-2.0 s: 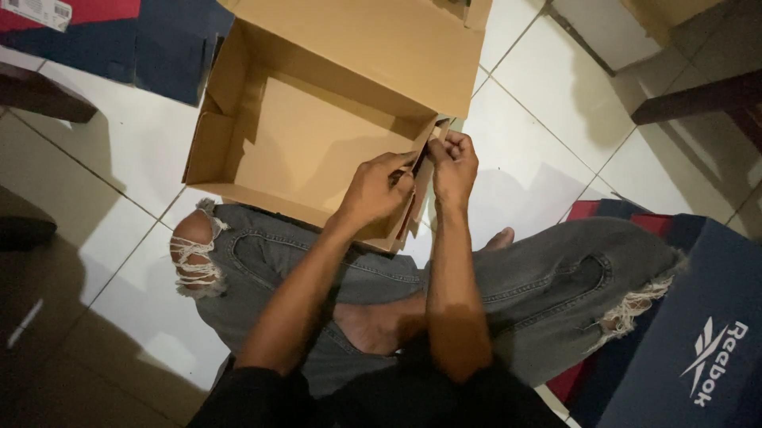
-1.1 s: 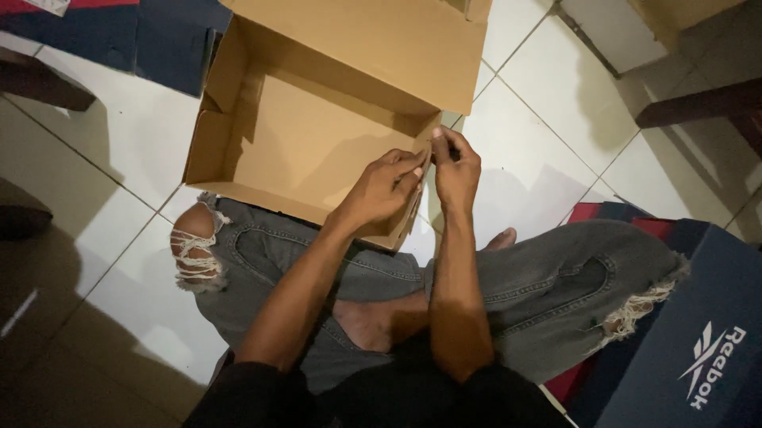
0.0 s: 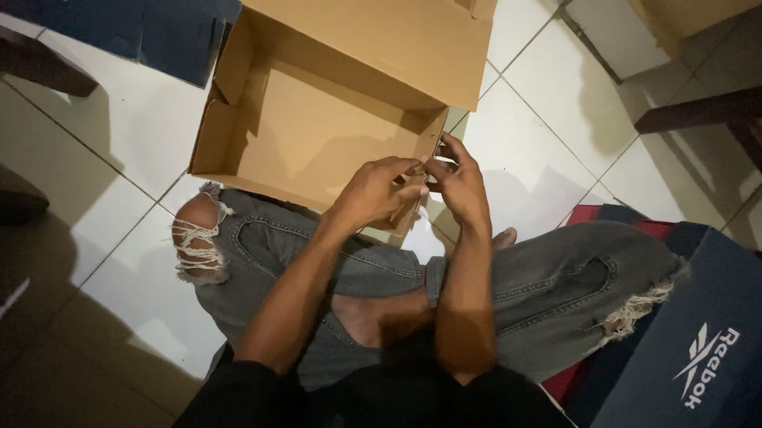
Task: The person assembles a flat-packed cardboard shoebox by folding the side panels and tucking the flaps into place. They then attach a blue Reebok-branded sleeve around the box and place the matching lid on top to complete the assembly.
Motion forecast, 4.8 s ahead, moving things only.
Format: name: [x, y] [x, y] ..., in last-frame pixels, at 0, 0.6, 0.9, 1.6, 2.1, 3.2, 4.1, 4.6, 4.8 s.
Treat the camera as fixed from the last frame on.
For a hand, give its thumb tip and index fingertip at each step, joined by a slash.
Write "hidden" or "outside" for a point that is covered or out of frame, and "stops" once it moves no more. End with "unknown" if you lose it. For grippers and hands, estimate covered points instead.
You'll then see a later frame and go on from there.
brown cardboard shoebox with hinged lid: [343, 93] [347, 85] [403, 86] [444, 108] [445, 113] [448, 113] [431, 109] [402, 101] [403, 97]
left hand: [424, 190]/[422, 163] [214, 135]/[210, 126] [297, 165]/[295, 141] [386, 202]/[367, 190] [369, 151]/[357, 145] [361, 145]/[360, 141] [342, 138]/[338, 124] [310, 131]/[309, 116] [310, 130]/[308, 114]
right hand: [423, 159]/[438, 133] [425, 158]/[437, 131] [493, 147]/[507, 120] [367, 160]/[370, 136] [375, 171]/[376, 144] [371, 174]/[365, 146] [372, 178]/[367, 153] [498, 139]/[520, 124] [518, 118]/[540, 107]

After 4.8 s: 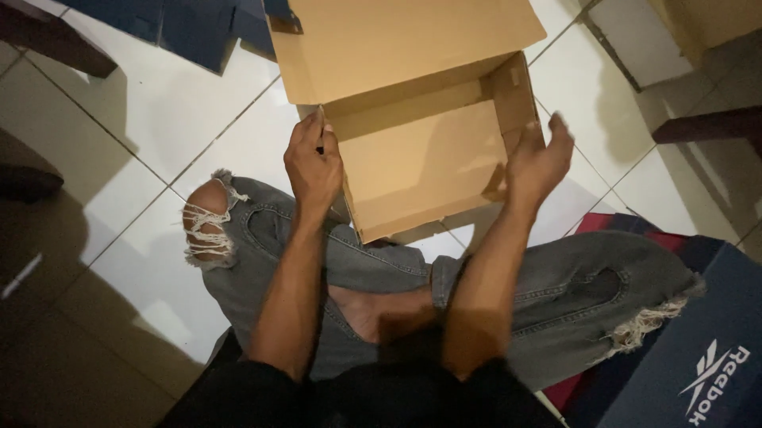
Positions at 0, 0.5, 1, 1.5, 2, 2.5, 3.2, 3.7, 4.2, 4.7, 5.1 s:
brown cardboard shoebox with hinged lid: [419, 97] [421, 99] [419, 99] [440, 79] [374, 65] [396, 61] [398, 69] [400, 70] [434, 64] [415, 62] [399, 62]
left hand: [325, 125]/[323, 110] [328, 128]/[322, 110] [342, 128]/[321, 114] [339, 149]/[317, 122] [334, 153]/[295, 133] [398, 164]/[392, 165] [272, 124]/[269, 115] [279, 129]/[243, 107] [314, 142]/[312, 131] [356, 194]/[360, 178] [356, 176]/[357, 169]
right hand: [533, 124]/[556, 115] [518, 95]/[526, 94] [515, 86]/[516, 88] [508, 94]/[507, 86] [527, 106]/[524, 104] [520, 115]/[551, 100] [429, 156]/[426, 127] [433, 155]/[425, 144] [486, 132]/[511, 153] [492, 116]/[497, 103] [467, 141]/[467, 128]

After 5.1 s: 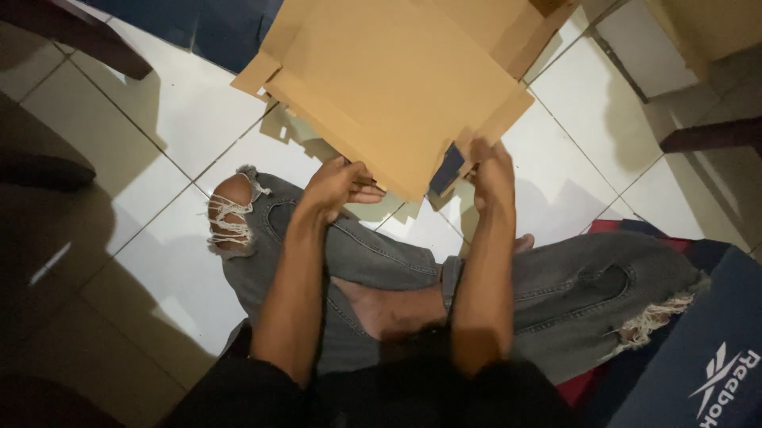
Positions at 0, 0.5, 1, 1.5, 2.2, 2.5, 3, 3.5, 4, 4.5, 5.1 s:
brown cardboard shoebox with hinged lid: [414, 65] [414, 65] [418, 62] [417, 60] [411, 65] [432, 67] [449, 62] [447, 65] [446, 66] [443, 67] [403, 76]
left hand: [371, 171]/[372, 166] [328, 133]/[278, 115] [374, 146]/[374, 136] [435, 155]/[442, 139] [439, 151]/[443, 141] [295, 115]/[296, 99] [329, 141]/[305, 113] [309, 118]/[297, 100] [322, 95]/[321, 88] [313, 61]/[310, 49] [281, 134]/[268, 114]
right hand: [477, 141]/[478, 129] [478, 147]/[490, 135] [458, 165]/[466, 160] [444, 165]/[452, 156] [448, 166]/[453, 164] [495, 162]/[504, 158] [515, 161]/[520, 160] [509, 162]/[513, 163] [514, 154]/[514, 163] [513, 156]/[525, 162] [522, 150]/[524, 137]

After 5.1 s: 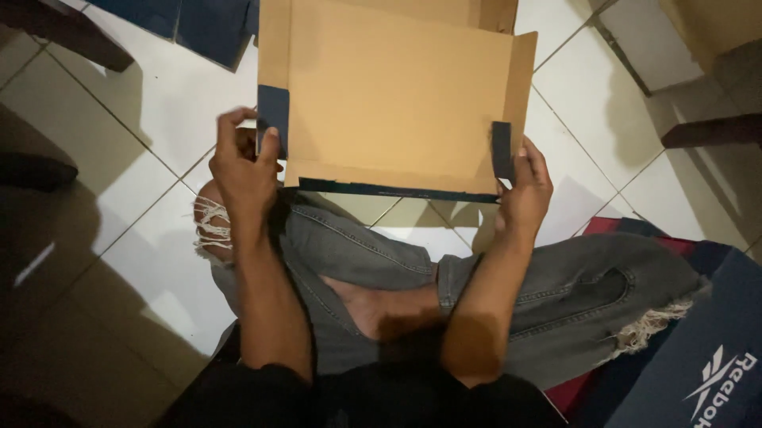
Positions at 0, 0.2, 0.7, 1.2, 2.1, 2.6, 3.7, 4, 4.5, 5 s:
brown cardboard shoebox with hinged lid: [395, 74] [399, 75] [400, 71] [396, 72] [404, 77] [397, 80] [417, 78] [417, 79] [414, 80] [414, 85]
left hand: [269, 134]/[254, 114] [268, 136]/[275, 122] [303, 166]/[294, 127] [261, 133]/[280, 116] [319, 149]/[310, 148] [313, 136]/[294, 152] [321, 165]/[311, 146] [324, 164]/[309, 130] [312, 113]/[275, 118] [315, 117]/[289, 115]
right hand: [519, 150]/[522, 137] [522, 157]/[540, 136] [521, 148]/[534, 137] [486, 166]/[509, 137] [471, 170]/[475, 152] [452, 170]/[465, 179] [481, 159]/[488, 187] [472, 150]/[478, 166] [448, 166]/[454, 192] [417, 183]/[438, 189]

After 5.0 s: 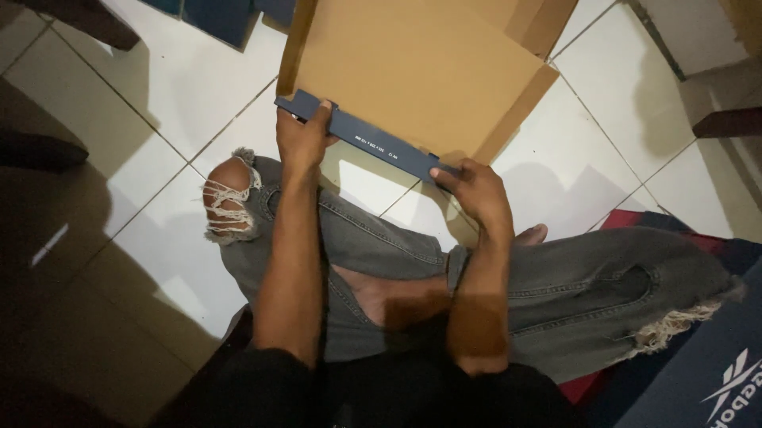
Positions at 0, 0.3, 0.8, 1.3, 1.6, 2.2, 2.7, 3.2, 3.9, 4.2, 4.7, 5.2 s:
brown cardboard shoebox with hinged lid: [431, 67] [429, 68] [430, 64] [433, 67] [447, 71] [452, 81] [450, 79] [449, 83] [450, 87] [450, 89] [452, 94] [449, 97]
left hand: [326, 100]/[298, 97] [326, 100]/[297, 95] [325, 104]/[297, 99] [329, 102]/[300, 93] [346, 120]/[317, 112] [345, 145]/[327, 131] [350, 142]/[330, 126] [347, 137]/[327, 122] [346, 141]/[329, 125] [345, 143]/[331, 125] [340, 140]/[326, 123] [332, 132]/[316, 117]
right hand: [431, 171]/[452, 178] [463, 174]/[491, 144] [416, 178]/[432, 156] [411, 181]/[425, 152] [359, 169]/[364, 127] [360, 182]/[365, 154] [458, 212]/[471, 186] [447, 212]/[458, 180] [450, 207]/[452, 184] [443, 218]/[454, 192] [440, 217]/[449, 195] [448, 198]/[450, 193]

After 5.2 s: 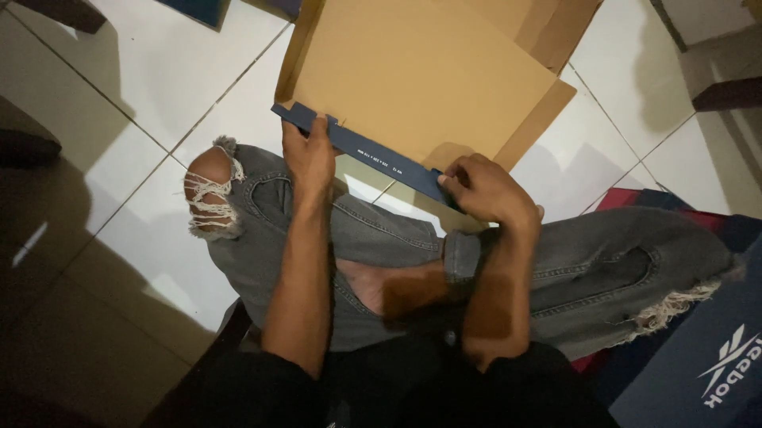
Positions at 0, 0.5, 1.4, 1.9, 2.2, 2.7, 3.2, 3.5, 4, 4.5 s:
brown cardboard shoebox with hinged lid: [441, 74] [461, 86] [461, 97] [463, 109] [462, 109] [464, 111] [469, 108] [469, 109] [472, 108] [483, 105]
left hand: [318, 115]/[301, 100] [311, 108]/[309, 100] [311, 107]/[309, 102] [306, 113]/[301, 100] [307, 110]/[299, 94] [312, 111]/[303, 99] [324, 112]/[317, 100] [323, 114]/[305, 88] [324, 116]/[279, 84] [339, 124]/[297, 84]
right hand: [442, 181]/[444, 176] [442, 204]/[435, 193] [426, 223]/[430, 193] [414, 229]/[408, 202] [412, 256]/[416, 191] [421, 252]/[417, 179] [430, 244]/[415, 193] [428, 248]/[428, 208] [371, 139]/[361, 121] [300, 94]/[306, 78]

